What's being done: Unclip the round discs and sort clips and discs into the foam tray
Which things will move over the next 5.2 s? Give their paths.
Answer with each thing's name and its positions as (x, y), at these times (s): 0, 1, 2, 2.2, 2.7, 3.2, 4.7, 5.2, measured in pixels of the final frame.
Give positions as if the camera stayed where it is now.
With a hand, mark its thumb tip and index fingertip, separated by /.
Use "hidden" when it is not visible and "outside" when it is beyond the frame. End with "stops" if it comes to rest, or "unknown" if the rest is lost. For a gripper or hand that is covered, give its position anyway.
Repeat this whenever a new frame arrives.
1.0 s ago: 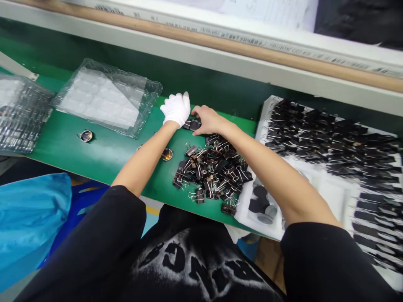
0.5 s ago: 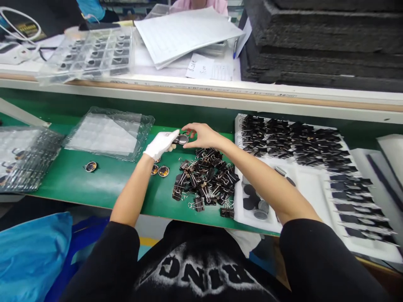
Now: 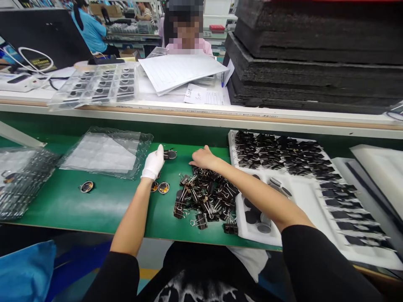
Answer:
round watch part with grey disc: (172, 154) (175, 158) (180, 160) (181, 160) (181, 155) (220, 168) (315, 183) hidden
black binder clip: (166, 154) (171, 159) (175, 162) (177, 162) (176, 157) (213, 167) (303, 181) hidden
black binder clip: hidden (186, 158) (188, 159) (189, 159) (187, 153) (228, 168) (328, 185) hidden
left hand: (162, 145)/(163, 158) (166, 151)/(170, 164) (172, 156)/(174, 166) (173, 156)/(176, 166) (171, 151)/(171, 160) (216, 164)/(206, 169) (195, 167)/(196, 159) (161, 195)/(159, 173)
right hand: (189, 163)/(196, 162) (176, 140)/(175, 139) (193, 144)/(190, 143) (194, 144)/(190, 142) (190, 128)/(188, 134) (229, 166)/(225, 165) (308, 184)/(311, 174) (256, 188)/(249, 178)

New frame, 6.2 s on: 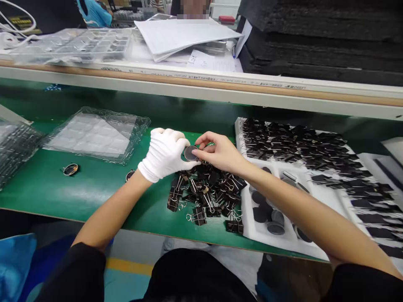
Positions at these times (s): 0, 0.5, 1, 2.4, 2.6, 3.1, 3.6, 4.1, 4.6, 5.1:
dark grey round disc: (191, 154) (175, 152) (173, 150) (180, 150) (176, 147) (173, 149) (170, 150) (176, 148) (178, 148) (182, 145)
black binder clip: hidden hidden (185, 145) (187, 147) (177, 142) (174, 143) (172, 144) (169, 146) (172, 147) (176, 144)
left hand: (197, 158)/(186, 147) (177, 158)/(173, 146) (177, 154)/(173, 141) (184, 153)/(178, 147) (182, 153)/(171, 141) (174, 150)/(174, 140) (170, 138)/(168, 130) (170, 149)/(166, 143) (174, 152)/(171, 144) (179, 150)/(176, 141)
right hand: (191, 153)/(195, 147) (202, 164)/(208, 164) (188, 140)/(189, 144) (181, 121)/(182, 124) (192, 149)/(184, 147) (189, 145)/(190, 148) (189, 145)/(187, 141) (189, 148)/(184, 146) unknown

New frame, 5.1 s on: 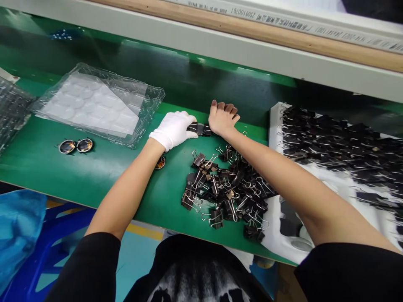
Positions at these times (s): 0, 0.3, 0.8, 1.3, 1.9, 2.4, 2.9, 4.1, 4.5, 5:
dark grey round disc: (200, 129) (200, 129) (198, 128) (255, 157) outside (392, 204) (393, 206) hidden hidden hidden
black binder clip: (193, 128) (193, 128) (190, 126) (246, 154) (375, 197) (368, 195) (369, 195) hidden hidden hidden
black binder clip: (207, 130) (207, 130) (207, 127) (268, 158) outside outside outside hidden hidden hidden
round watch part with orange circuit: hidden hidden hidden hidden hidden hidden hidden (158, 159) (224, 173) (271, 212)
dark grey round disc: hidden hidden hidden hidden hidden hidden hidden (300, 220) (284, 218) (274, 207)
left hand: (195, 135)/(192, 123) (196, 135)/(194, 122) (198, 129)/(193, 126) (253, 149)/(222, 162) (219, 148)/(221, 142) (215, 147)/(216, 144) (209, 147)/(212, 142) (164, 163)/(154, 154) (228, 169)/(226, 156) (279, 206)/(283, 181)
right hand: (213, 103)/(215, 107) (212, 102)/(214, 106) (217, 83)/(208, 99) (252, 170)/(249, 156) (400, 210)/(394, 200) (384, 208)/(378, 199) (381, 211)/(382, 200) (316, 232)/(288, 210) (282, 225)/(292, 218) (284, 225)/(296, 193)

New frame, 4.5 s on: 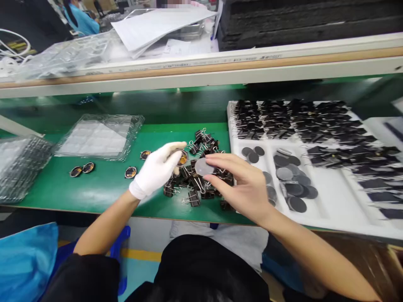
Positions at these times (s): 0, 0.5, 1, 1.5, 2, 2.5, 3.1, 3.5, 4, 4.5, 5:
round watch part with orange circuit: (182, 158) (213, 173) hidden hidden hidden hidden hidden hidden hidden hidden hidden
dark grey round disc: (204, 167) (214, 169) (184, 130) (177, 138) (179, 138) (182, 144) (174, 136) (177, 139) (178, 139) (182, 139) (173, 135)
black binder clip: hidden hidden hidden hidden (193, 126) (188, 124) (186, 138) (189, 140) (190, 139) (190, 139) (178, 134)
left hand: (179, 152)/(183, 146) (217, 168)/(223, 153) (187, 133)/(187, 128) (177, 137)/(181, 134) (178, 137)/(181, 134) (179, 141)/(187, 136) (172, 135)/(175, 132) (175, 137)/(177, 135) (176, 137)/(179, 135) (180, 136)/(182, 135) (172, 134)/(171, 131)
right hand: (208, 174)/(204, 163) (218, 177)/(219, 154) (202, 131)/(204, 134) (195, 132)/(195, 131) (194, 128)/(198, 125) (188, 124)/(195, 126) (188, 133)/(190, 133) (182, 117)/(185, 119) (190, 118)/(194, 120) (190, 117)/(193, 120) (188, 143)/(196, 144)

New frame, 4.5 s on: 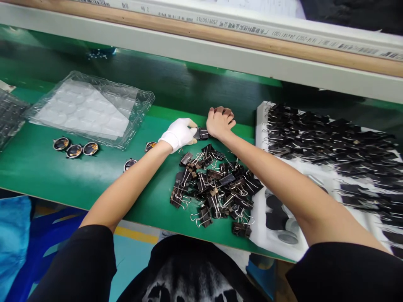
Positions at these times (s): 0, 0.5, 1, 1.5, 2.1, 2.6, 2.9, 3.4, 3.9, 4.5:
dark grey round disc: (197, 133) (187, 127) (193, 139) (196, 136) (198, 137) (203, 137) (203, 135) (260, 166) (373, 243) hidden
black binder clip: (203, 134) (194, 126) (192, 130) (189, 133) (190, 135) (196, 136) (196, 133) (247, 162) (355, 232) hidden
black binder clip: hidden hidden (220, 129) (209, 137) (208, 138) (210, 137) (211, 135) (275, 169) (393, 255) (391, 220)
left hand: (196, 131)/(197, 129) (188, 126)/(186, 120) (198, 130)/(195, 129) (188, 141)/(190, 131) (191, 143)/(188, 135) (198, 143)/(192, 134) (200, 139)/(193, 133) (258, 173)/(233, 166) (362, 241)/(337, 221) (388, 224)/(361, 199)
right hand: (211, 108)/(212, 112) (206, 143)/(216, 146) (214, 121)/(214, 126) (204, 127)/(205, 129) (213, 110)/(212, 111) (214, 112)/(214, 112) (215, 100)/(212, 109) (276, 181)/(268, 167) (402, 268)/outside (375, 252)/(365, 237)

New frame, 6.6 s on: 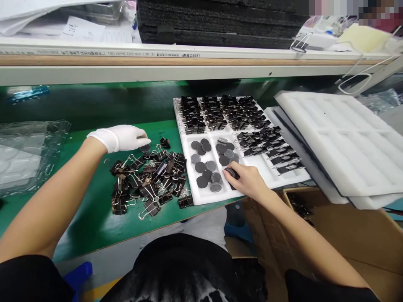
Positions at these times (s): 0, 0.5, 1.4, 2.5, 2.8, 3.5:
stack of dark grey discs: (232, 174) (219, 138) (152, 153) stops
stack of dark grey discs: hidden hidden hidden (222, 155) (226, 140) (160, 153)
left hand: (150, 141)/(145, 143) (135, 142)/(138, 141) (147, 144)/(154, 142) (146, 140)/(146, 137) (140, 137)/(143, 134) (60, 158)/(71, 147)
right hand: (226, 171)/(229, 175) (207, 135)/(209, 140) (160, 132)/(156, 136) (222, 162)/(215, 155) (220, 149)/(216, 141) (166, 152)/(156, 150)

